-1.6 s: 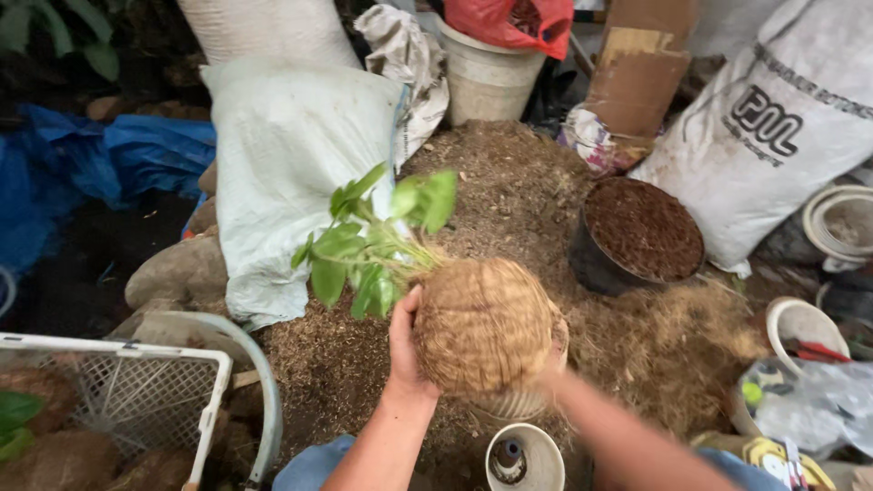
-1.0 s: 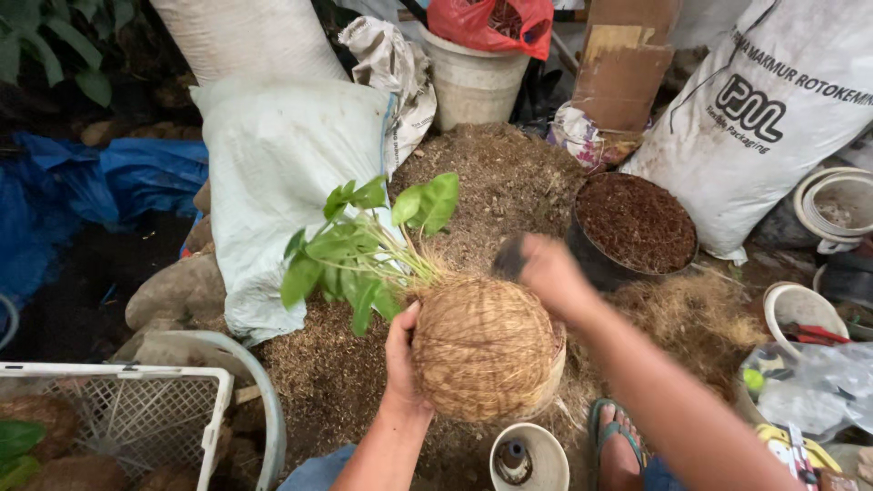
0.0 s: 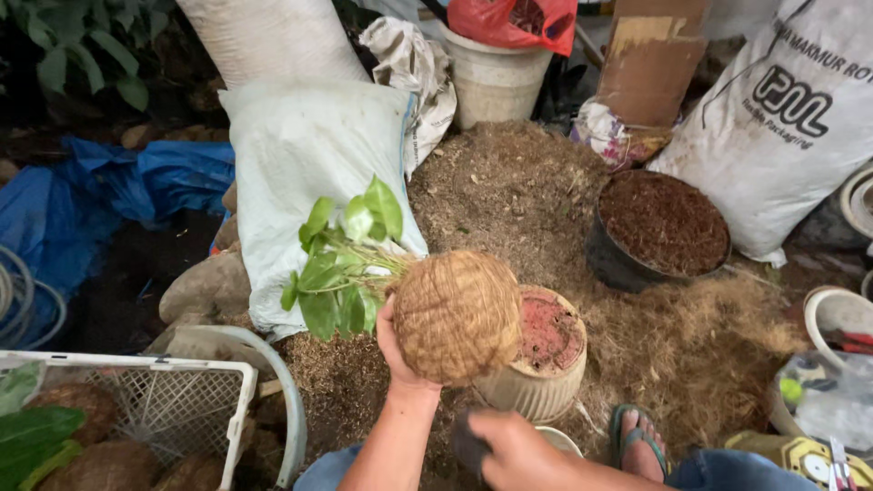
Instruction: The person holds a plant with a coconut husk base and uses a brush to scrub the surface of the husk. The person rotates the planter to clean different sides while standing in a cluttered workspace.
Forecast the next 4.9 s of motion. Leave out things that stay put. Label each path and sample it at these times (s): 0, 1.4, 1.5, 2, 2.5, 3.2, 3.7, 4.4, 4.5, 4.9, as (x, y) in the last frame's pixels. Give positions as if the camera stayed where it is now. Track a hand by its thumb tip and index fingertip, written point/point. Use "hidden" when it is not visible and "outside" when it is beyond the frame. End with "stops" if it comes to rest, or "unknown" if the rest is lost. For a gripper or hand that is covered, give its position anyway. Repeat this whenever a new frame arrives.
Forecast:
leafy plant with round coconut husk base: (456, 315) (470, 335) (468, 336) (485, 354) (474, 343) (443, 316) (480, 362) (480, 372) (486, 378) (456, 343)
small black spool-like brush: (468, 441) (507, 418) (517, 430) (526, 392) (536, 348) (510, 447) (495, 282) (513, 278) (501, 267) (518, 436)
left hand: (392, 299)/(432, 276) (427, 281)/(461, 285) (425, 280)/(457, 282) (434, 296)/(469, 292) (422, 291)/(465, 289) (378, 284)/(427, 268) (424, 303)/(457, 296) (440, 303)/(474, 307) (443, 303)/(475, 309) (414, 286)/(446, 288)
right hand: (471, 456)/(461, 439) (519, 423)/(495, 404) (538, 445)/(525, 429) (517, 349)/(500, 329) (540, 363)/(525, 345) (506, 458)/(509, 452) (482, 298)/(483, 272) (520, 295)/(510, 283) (497, 278)/(491, 264) (527, 453)/(519, 441)

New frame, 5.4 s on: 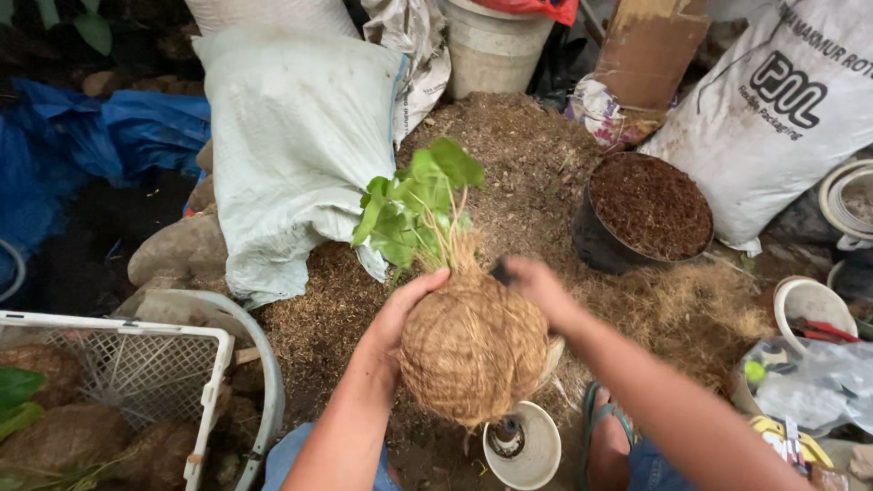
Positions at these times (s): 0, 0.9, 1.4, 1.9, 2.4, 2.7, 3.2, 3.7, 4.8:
leafy plant with round coconut husk base: (472, 345) (475, 342) (480, 351) (485, 335) (497, 352) (525, 335) (546, 300) (543, 310) (519, 307)
small black spool-like brush: (503, 271) (519, 288) (531, 300) (486, 427) (553, 297) (574, 304) (613, 298) hidden (574, 340)
left hand: (443, 270)/(471, 285) (441, 270)/(470, 281) (464, 279)/(486, 297) (446, 270)/(463, 265) (480, 293)/(429, 285) (509, 283)/(506, 275) (485, 263)/(503, 253) (458, 260)/(520, 252) (465, 265)/(512, 257)
right hand: (492, 299)/(491, 296) (490, 387)/(481, 377) (533, 309)/(518, 288) (502, 444)/(477, 420) (558, 276)/(510, 281) (575, 288)/(522, 284) (609, 278)/(575, 262) (602, 268)/(567, 264) (559, 317)/(558, 279)

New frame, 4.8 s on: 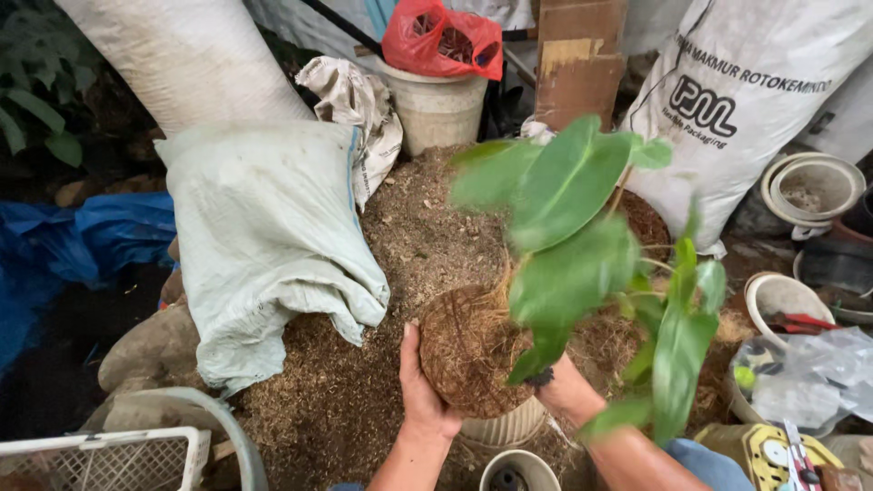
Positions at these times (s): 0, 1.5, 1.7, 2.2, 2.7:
leafy plant with round coconut husk base: (476, 351) (488, 359) (490, 363) (497, 365) (490, 363)
small black spool-like brush: (540, 375) (522, 348) (515, 363) (508, 366) (527, 370)
left hand: (409, 320)/(456, 305) (411, 332)/(449, 316) (440, 328)/(450, 317) (457, 331)/(475, 315) (445, 336)/(459, 313)
right hand: (521, 355)/(517, 316) (522, 347)/(516, 317) (520, 372)/(506, 341) (495, 360)/(492, 315) (505, 370)/(517, 304)

